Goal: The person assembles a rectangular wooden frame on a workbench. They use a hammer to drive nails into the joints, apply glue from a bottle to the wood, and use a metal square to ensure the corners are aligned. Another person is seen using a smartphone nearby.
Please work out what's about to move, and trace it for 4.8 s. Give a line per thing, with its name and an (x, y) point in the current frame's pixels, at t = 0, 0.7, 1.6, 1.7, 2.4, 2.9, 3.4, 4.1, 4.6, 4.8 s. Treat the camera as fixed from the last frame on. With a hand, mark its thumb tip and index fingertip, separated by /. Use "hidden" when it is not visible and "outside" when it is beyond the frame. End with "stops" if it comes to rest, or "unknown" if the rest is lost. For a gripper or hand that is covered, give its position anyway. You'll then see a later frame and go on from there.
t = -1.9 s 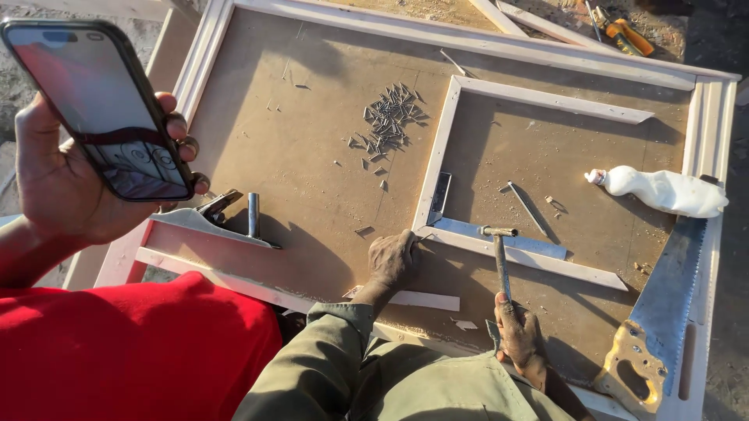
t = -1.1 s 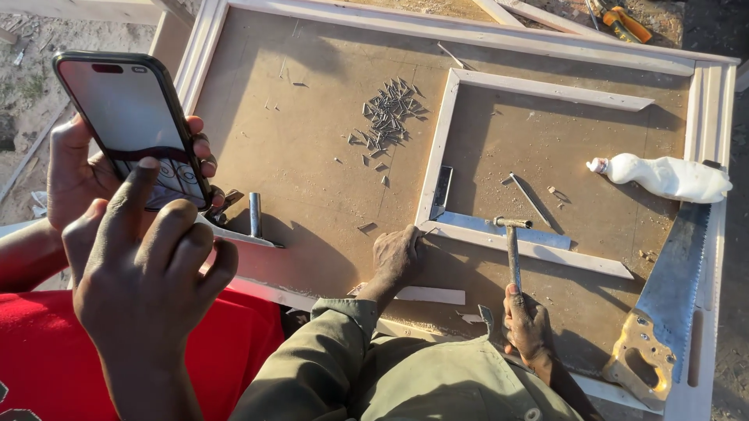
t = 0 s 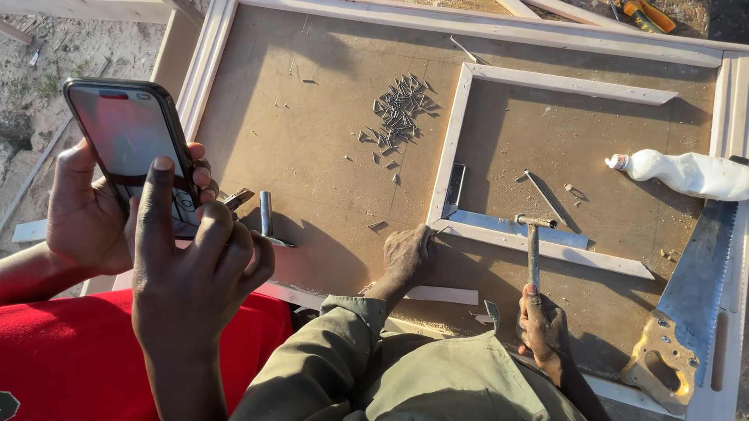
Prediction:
metal hammer: (534, 262) (520, 264) (528, 261) (528, 261) (526, 258) (517, 262) (496, 259) (500, 269) (490, 245) (483, 255)
right hand: (528, 285)/(525, 317) (519, 290)/(520, 317) (524, 284)/(522, 316) (523, 284)/(522, 315) (522, 280)/(522, 315) (516, 280)/(511, 311) (499, 284)/(500, 313) (500, 283)/(502, 315) (500, 270)/(499, 299) (495, 281)/(492, 309)

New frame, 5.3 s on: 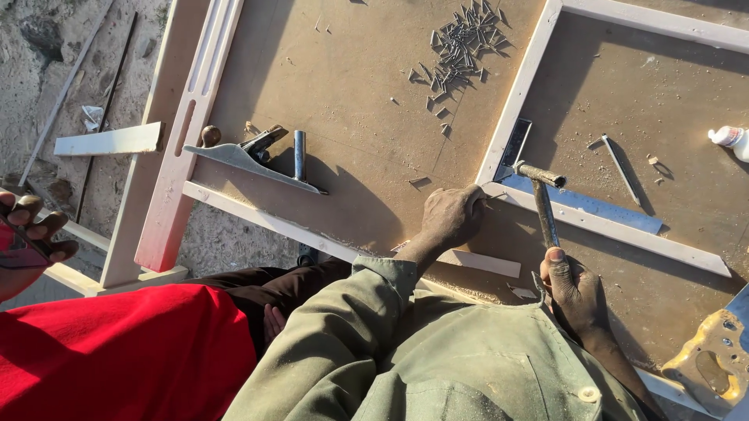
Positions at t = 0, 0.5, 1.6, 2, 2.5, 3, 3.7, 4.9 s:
metal hammer: (547, 220) (549, 220) (630, 244) (612, 250) (619, 260) (653, 266) outside (741, 315)
long steel nail: (493, 196) (492, 197) (551, 198) (570, 209) (574, 209) (575, 206) (656, 218) (688, 245)
left hand: (481, 204)/(476, 206) (481, 203)/(477, 204) (539, 195)/(536, 194) (560, 204)/(555, 204) (566, 207)/(561, 204) (565, 205)/(562, 204) (644, 213)/(642, 212) (680, 234)/(689, 219)
right hand: (555, 248)/(541, 282) (556, 247)/(540, 281) (625, 270)/(594, 300) (612, 277)/(584, 302) (618, 286)/(589, 310) (636, 299)/(598, 327) (721, 336)/(674, 348) (721, 329)/(667, 351)

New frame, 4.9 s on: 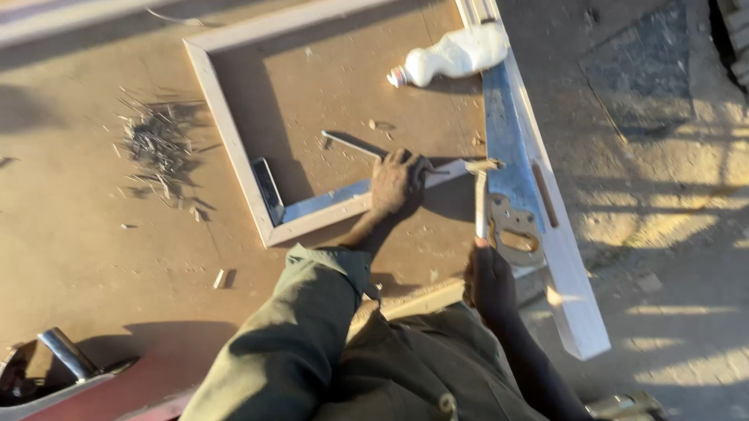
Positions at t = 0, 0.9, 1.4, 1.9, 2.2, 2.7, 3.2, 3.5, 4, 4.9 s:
metal hammer: (481, 210) (374, 254) stops
long steel nail: (435, 172) (170, 256) (195, 242) (204, 240) stops
left hand: (425, 169)/(422, 153) (172, 274)/(172, 265) (189, 252)/(194, 256) (197, 246)/(204, 256) stops
right hand: (478, 231)/(467, 271) (391, 275)/(416, 274) stops

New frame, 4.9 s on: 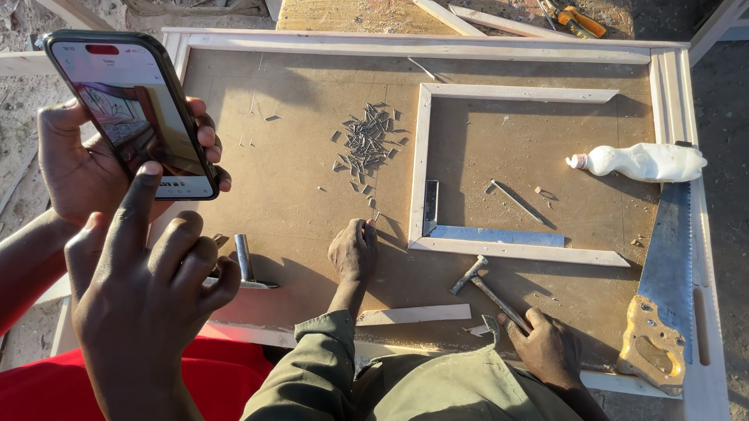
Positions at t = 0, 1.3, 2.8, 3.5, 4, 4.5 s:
long steel nail: (374, 218) (375, 218) (375, 218) (375, 218) (360, 226) (330, 242)
left hand: (368, 222)/(365, 233) (369, 222)/(365, 231) (369, 221)/(365, 232) (369, 221)/(365, 232) (338, 210)/(339, 229) (61, 123)/(167, 124)

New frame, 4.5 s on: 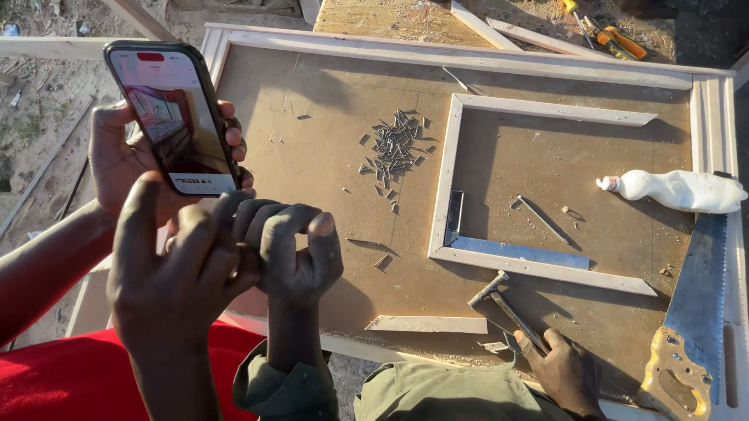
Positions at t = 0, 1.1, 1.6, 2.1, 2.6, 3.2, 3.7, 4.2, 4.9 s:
metal hammer: (515, 317) (516, 317) (499, 318) (512, 312) stops
left hand: (134, 107)/(226, 114) (124, 89)/(220, 87) (108, 89)/(218, 87) (129, 82)/(227, 85) (132, 83)/(232, 85) (125, 80)/(226, 84) (119, 82)/(227, 89) (129, 83)/(232, 92) (123, 82)/(226, 90)
right hand: (519, 334)/(552, 355) (519, 335)/(553, 354) (315, 171)/(324, 190) (518, 333)/(551, 353) (518, 332)/(551, 352) (518, 332)/(550, 351) (516, 333)/(548, 353) (514, 331)/(551, 353) (518, 333)/(554, 352)

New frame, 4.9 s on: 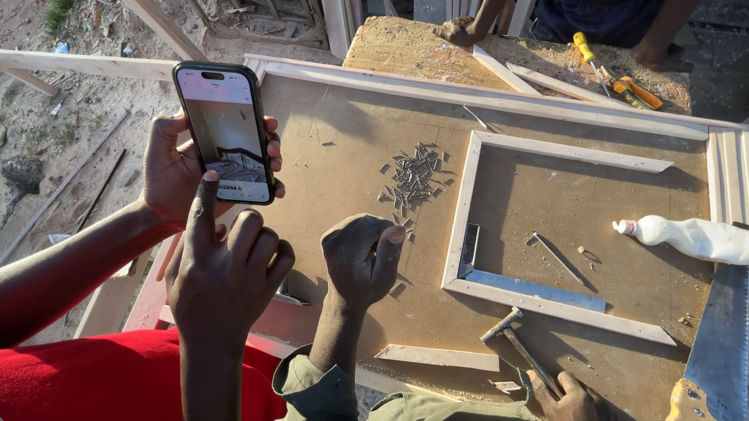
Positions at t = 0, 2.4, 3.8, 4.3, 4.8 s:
left hand: (189, 117)/(274, 126) (182, 123)/(272, 133) (183, 116)/(258, 126) (184, 117)/(264, 126) (180, 124)/(266, 131)

